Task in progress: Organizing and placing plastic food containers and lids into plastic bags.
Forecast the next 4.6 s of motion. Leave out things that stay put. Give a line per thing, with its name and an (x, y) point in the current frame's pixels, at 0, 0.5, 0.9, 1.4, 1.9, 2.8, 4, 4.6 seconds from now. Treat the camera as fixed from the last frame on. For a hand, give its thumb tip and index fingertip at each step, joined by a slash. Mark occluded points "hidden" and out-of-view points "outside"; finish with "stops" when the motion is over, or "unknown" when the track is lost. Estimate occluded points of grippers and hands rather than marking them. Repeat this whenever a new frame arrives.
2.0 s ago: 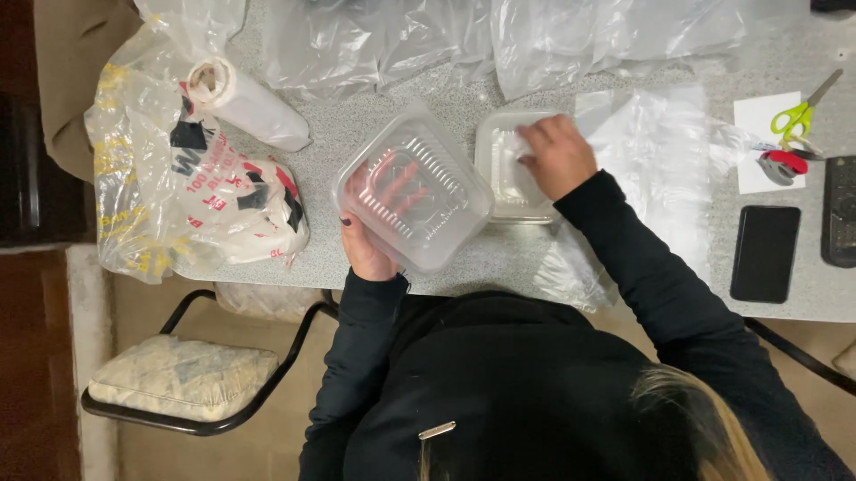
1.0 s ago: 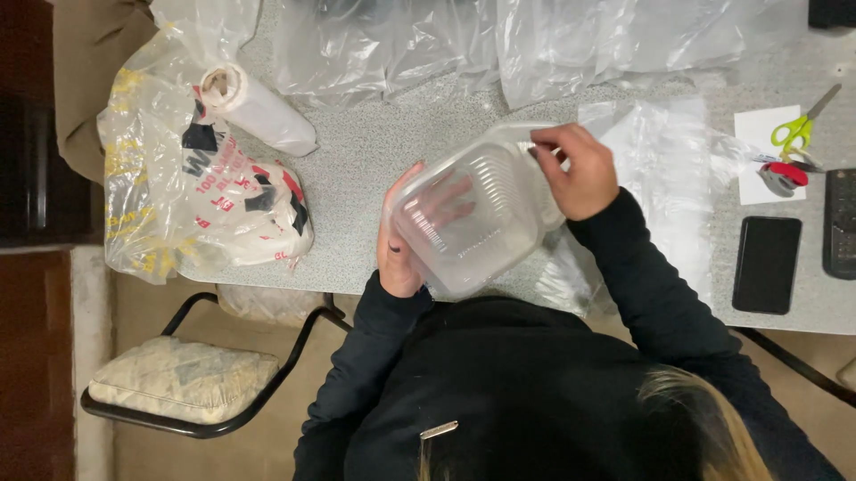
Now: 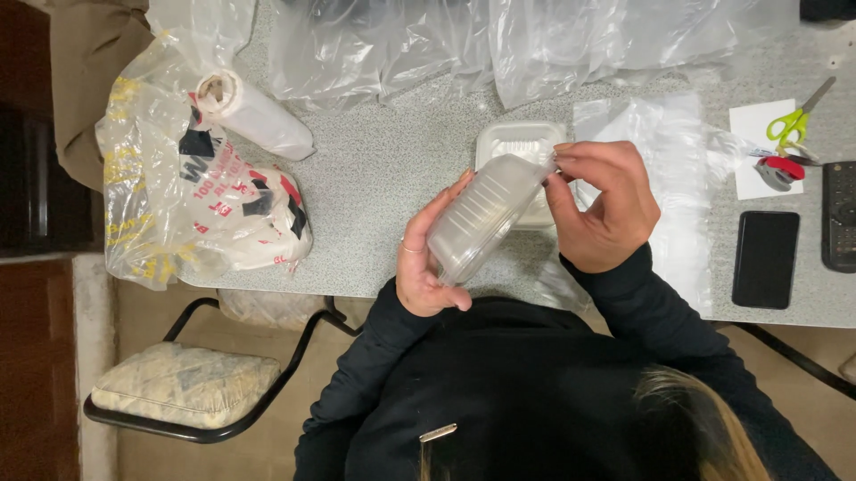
clear plastic container: (487, 218) (483, 225) (480, 220) (483, 210) (496, 216) (385, 195) (476, 216) (487, 218)
clear plastic container: hidden hidden hidden (496, 208) (506, 208) (552, 148) (516, 170) (516, 170)
left hand: (465, 312)/(446, 191) (442, 311)/(446, 191) (443, 304)/(444, 186) (427, 251)/(433, 168) (450, 222)/(455, 169) (340, 202)/(363, 171) (439, 264)/(430, 175) (462, 291)/(446, 192)
right hand: (549, 170)/(567, 160) (546, 198)/(558, 175) (541, 200)/(551, 183) (543, 177)/(546, 164) (540, 146)/(552, 134) (604, 91)/(609, 85) (524, 164)/(539, 126) (542, 165)/(557, 146)

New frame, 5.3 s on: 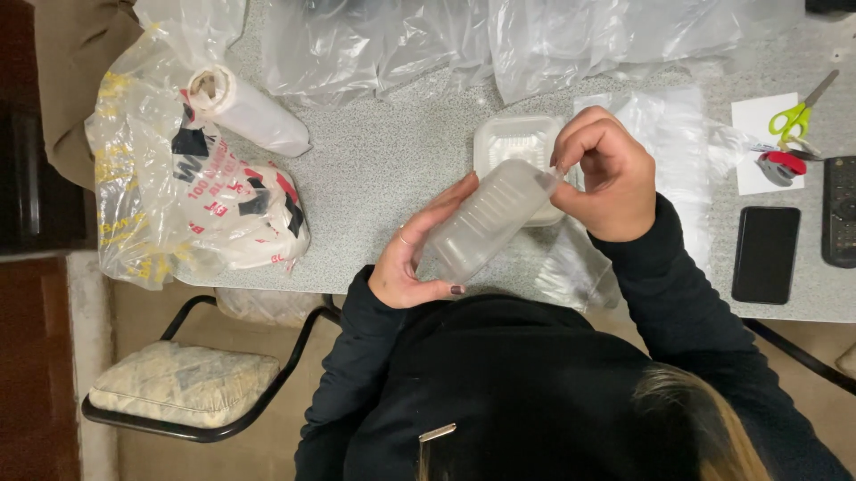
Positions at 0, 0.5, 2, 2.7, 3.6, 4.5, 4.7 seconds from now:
clear plastic container: (491, 220) (480, 203) (387, 182) (493, 199) (528, 168) (496, 181) (496, 181)
clear plastic container: hidden (488, 202) (520, 161) (526, 165) hidden hidden hidden
left hand: (463, 291)/(456, 204) (461, 308)/(450, 188) (298, 179)/(302, 177) (447, 157)/(452, 149) (488, 193)/(478, 156) (340, 222)/(321, 198) (216, 251)/(157, 248)
right hand: (551, 184)/(567, 164) (538, 170)/(558, 155) (552, 122)/(558, 105) (522, 199)/(523, 167) (561, 178)/(586, 169) (558, 177)/(566, 166) (492, 200)/(491, 190)

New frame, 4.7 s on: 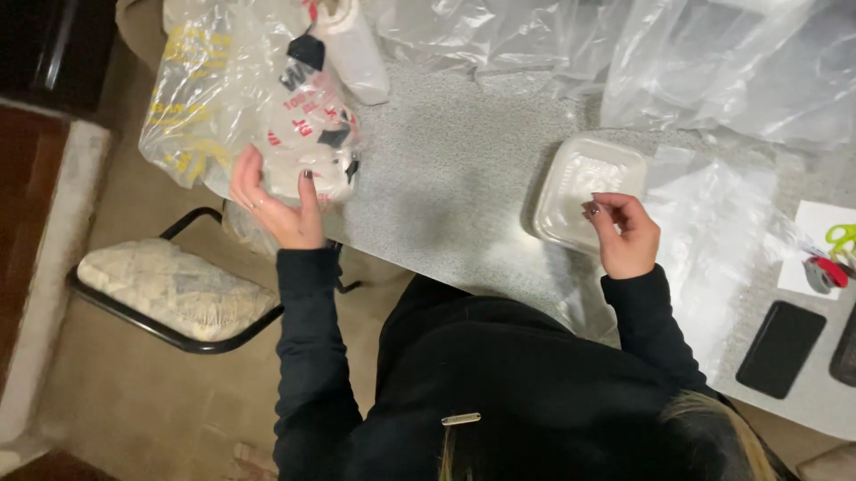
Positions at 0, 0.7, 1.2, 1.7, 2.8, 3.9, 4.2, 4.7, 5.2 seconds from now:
red and black printed plastic bag of containers: (301, 118) (368, 167) (444, 202) (452, 192) (487, 191) (473, 188) (472, 184) (482, 190) (471, 195)
small stack of clear plastic containers: hidden hidden hidden hidden (456, 185) (464, 187) (473, 187) (465, 195) (443, 196)
left hand: (310, 174)/(264, 151) (384, 240)/(381, 239) (329, 187)/(335, 180) (372, 196)/(381, 189) (407, 181)/(410, 182) (368, 178)/(370, 179) (337, 181)/(338, 181) (360, 181)/(344, 164) (375, 186)/(367, 157)
right hand: (593, 210)/(594, 200) (373, 205)/(361, 198) (417, 217)/(400, 218) (400, 190)/(396, 179) (494, 204)/(482, 190) (491, 191)/(494, 138) (497, 186)/(483, 173) (473, 203)/(473, 194) (441, 235)/(440, 216)

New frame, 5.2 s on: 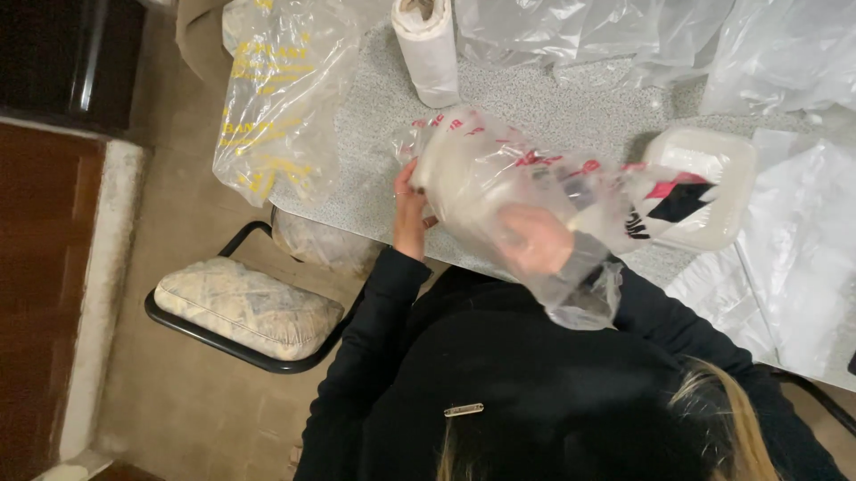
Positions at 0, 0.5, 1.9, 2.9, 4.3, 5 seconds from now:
red and black printed plastic bag of containers: (528, 200) (468, 163) (317, 50) stops
small stack of clear plastic containers: (502, 203) (568, 178) (562, 182) (669, 191) (654, 162) (443, 156)
left hand: (428, 194)/(414, 163) (383, 190)/(384, 177) (547, 226)/(507, 149) (665, 223)/(623, 142) (613, 213)/(590, 148) (396, 167)/(393, 164)
right hand: (500, 244)/(499, 224) (573, 249)/(556, 208) (553, 233)/(554, 200) (654, 243)/(642, 225) (622, 233)/(626, 205) (716, 236)/(720, 227)

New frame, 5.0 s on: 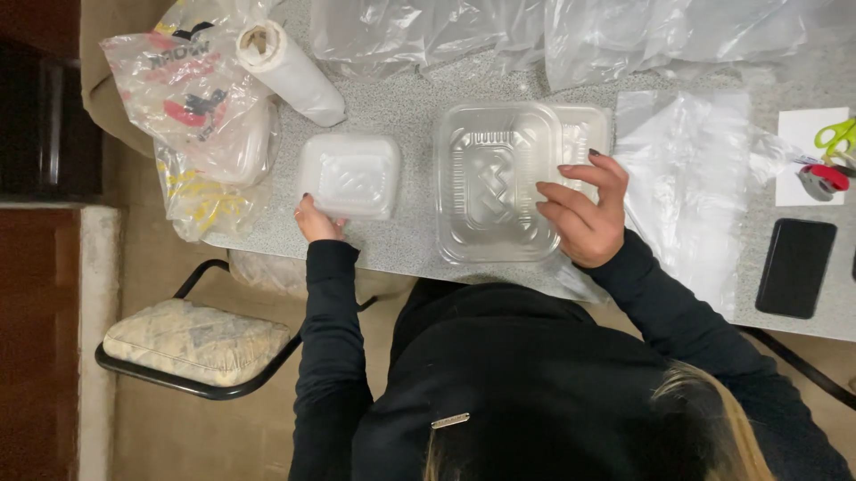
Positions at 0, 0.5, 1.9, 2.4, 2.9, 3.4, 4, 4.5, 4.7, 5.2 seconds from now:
clear plastic container: (498, 182) (562, 144) stops
thin translucent plastic bag: (685, 187) (685, 187) (685, 187) (677, 180) (688, 173) (704, 207) (655, 190) (529, 139) (542, 122) (583, 189)
thin translucent plastic bag: hidden hidden hidden hidden hidden hidden outside (737, 215) (784, 202) (784, 202)
left hand: (307, 194)/(309, 190) (293, 189)/(277, 202) (497, 177)/(487, 141) (470, 194)/(472, 168) (471, 189)/(474, 167) (669, 219)/(698, 171) (584, 133)/(592, 122) (461, 110)/(455, 66) (466, 135)/(474, 87) (509, 217)/(533, 176)
right hand: (552, 214)/(545, 206) (613, 168)/(608, 165) (619, 167)/(632, 152) (704, 222)/(738, 224) (737, 209)/(746, 213) (713, 199)/(730, 189) (767, 199)/(784, 189) (762, 211)/(793, 199) (758, 184)/(816, 162) (598, 220)/(620, 178)

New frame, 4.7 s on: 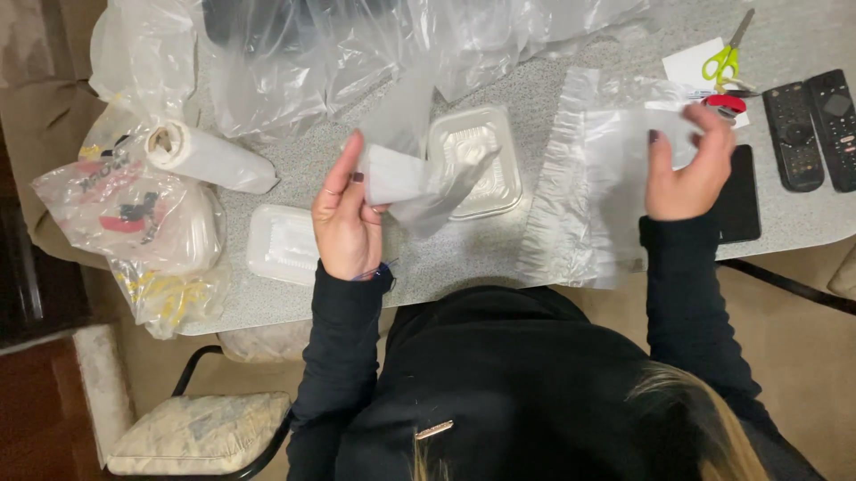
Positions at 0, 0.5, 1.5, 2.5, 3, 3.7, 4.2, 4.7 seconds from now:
thin translucent plastic bag: (408, 160) (446, 213) (448, 210) (392, 206) (445, 203) (439, 215) (464, 222) (447, 224)
left hand: (363, 184)/(353, 142) (420, 247)/(425, 205) (381, 189)/(378, 184) (448, 215)/(397, 150) (408, 181)/(406, 174) (416, 204)/(408, 182) (463, 213)/(449, 185) (399, 190)/(406, 184)
right hand: (652, 144)/(690, 111) (488, 231)/(480, 193) (516, 184)/(511, 167) (470, 197)/(457, 188) (512, 215)/(489, 171) (491, 197)/(490, 183) (483, 199)/(475, 186) (494, 201)/(483, 194)

